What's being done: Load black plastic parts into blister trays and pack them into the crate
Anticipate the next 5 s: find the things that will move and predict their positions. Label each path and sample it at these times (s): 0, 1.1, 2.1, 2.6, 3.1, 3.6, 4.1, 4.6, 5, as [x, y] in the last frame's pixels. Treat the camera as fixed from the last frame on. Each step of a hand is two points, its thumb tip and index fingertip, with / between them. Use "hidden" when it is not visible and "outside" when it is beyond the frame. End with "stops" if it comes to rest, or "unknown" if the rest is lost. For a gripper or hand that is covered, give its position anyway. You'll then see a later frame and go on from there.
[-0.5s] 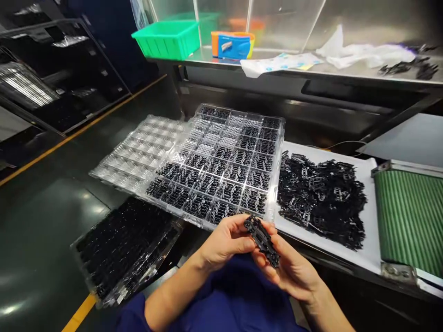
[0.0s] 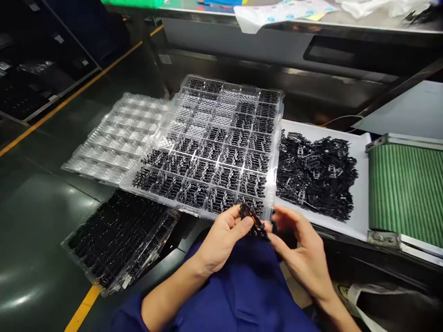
stack of black plastic parts: [252, 221] [275, 228] outside outside [378, 213] [377, 224] [376, 230] [346, 242] [321, 206]
left hand: [258, 218]/[262, 221] [277, 223]/[284, 225] outside outside [398, 218]/[387, 212] [395, 228]/[378, 223] [397, 237]/[377, 230] [364, 250]/[346, 235] [339, 214]/[320, 201]
right hand: [263, 241]/[265, 208] [274, 241]/[285, 208] [436, 260]/outside outside [397, 236]/[388, 210] [383, 246]/[396, 200] [385, 255]/[385, 206] [294, 183]/[293, 186] [332, 199]/[326, 202]

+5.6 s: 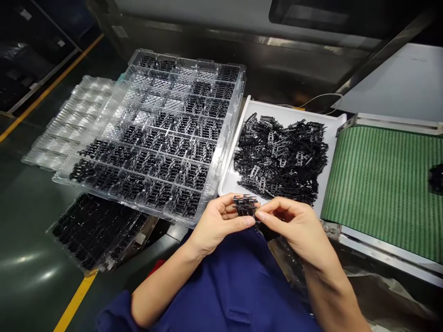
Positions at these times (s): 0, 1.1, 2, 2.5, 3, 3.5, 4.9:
stack of black plastic parts: [246, 210] [281, 209] [245, 222] [248, 215] [260, 227] [284, 234] [312, 228]
left hand: [258, 221]/[255, 201] [295, 214]/[287, 200] [253, 230]/[262, 213] [264, 234]/[266, 219] [270, 242]/[275, 229] [282, 246]/[286, 241] [334, 233]/[330, 228]
right hand: [257, 214]/[258, 217] [337, 220]/[332, 198] [253, 248]/[257, 201] [262, 248]/[263, 205] [265, 232]/[266, 222] [281, 235]/[286, 233] [339, 252]/[334, 225]

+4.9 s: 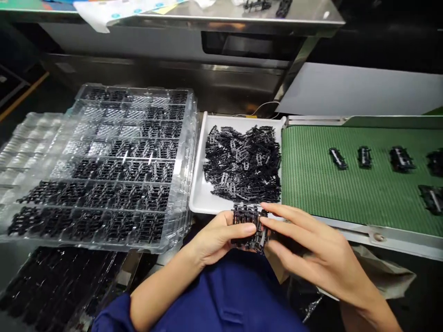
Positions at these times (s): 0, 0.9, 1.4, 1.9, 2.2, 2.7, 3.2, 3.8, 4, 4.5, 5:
stack of black plastic parts: [249, 227] [200, 230] [229, 221] [228, 221] [219, 231] [206, 237] [153, 249] [16, 196] [22, 176] [38, 181] [48, 179]
left hand: [260, 228]/[266, 223] [211, 239]/[222, 221] [245, 233]/[246, 219] [244, 221]/[248, 212] [230, 238]/[235, 229] [220, 249]/[230, 229] [177, 268]/[182, 229] [21, 215]/[55, 184] outside/[9, 181] [18, 187]/[44, 173] [33, 182]/[54, 167]
right hand: [271, 243]/[260, 221] [221, 246]/[213, 208] [334, 158]/[338, 153] [251, 237]/[243, 218] [238, 248]/[235, 218] [229, 253]/[218, 222] [160, 254]/[166, 229] [5, 200]/[48, 191] [29, 183]/[40, 169] [41, 188]/[55, 168] [54, 190]/[53, 172]

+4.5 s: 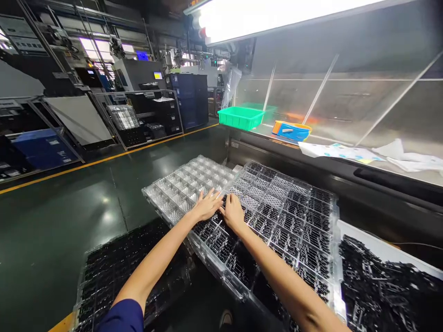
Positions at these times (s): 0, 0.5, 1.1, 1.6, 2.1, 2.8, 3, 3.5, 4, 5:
left hand: [223, 201]/[224, 196] [229, 203]/[231, 196] [233, 209]/[233, 201] unknown
right hand: [219, 204]/[227, 196] [222, 209]/[223, 196] [227, 213]/[226, 201] [374, 250]/[378, 242] outside unknown

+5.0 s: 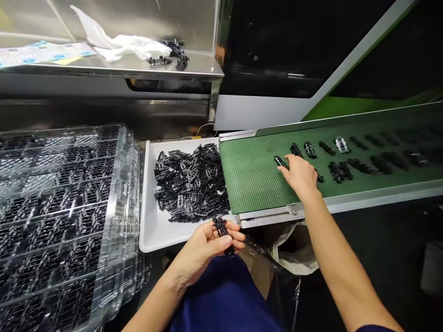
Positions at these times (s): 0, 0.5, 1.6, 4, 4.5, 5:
stack of black plastic parts: [223, 234] [187, 230] [122, 302] [240, 251] [237, 254] [234, 253]
left hand: [233, 238]/[236, 230] [195, 235]/[199, 218] [119, 319]/[151, 285] [248, 253]/[256, 248] [245, 254]/[253, 249] [239, 250]/[251, 245]
right hand: [277, 168]/[278, 163] [201, 237]/[199, 229] [144, 321]/[114, 269] unknown

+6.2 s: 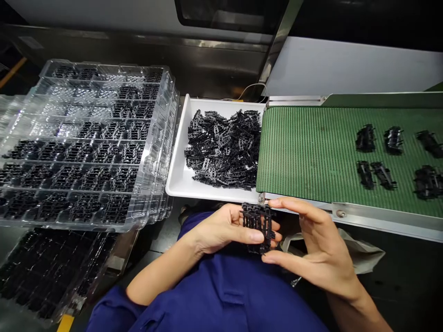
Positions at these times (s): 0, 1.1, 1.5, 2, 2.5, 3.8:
stack of black plastic parts: [257, 226] [259, 208] [267, 209] [269, 215] [262, 214] [255, 200]
left hand: [266, 242]/[276, 228] [274, 227]/[277, 214] [284, 219]/[282, 211] [280, 218]/[285, 216] [276, 220]/[280, 214] [274, 201]/[276, 194]
right hand: [266, 251]/[283, 204] [268, 236]/[280, 198] [366, 176]/[371, 174] [300, 217]/[291, 205] [278, 227]/[289, 186] [360, 137]/[368, 133]

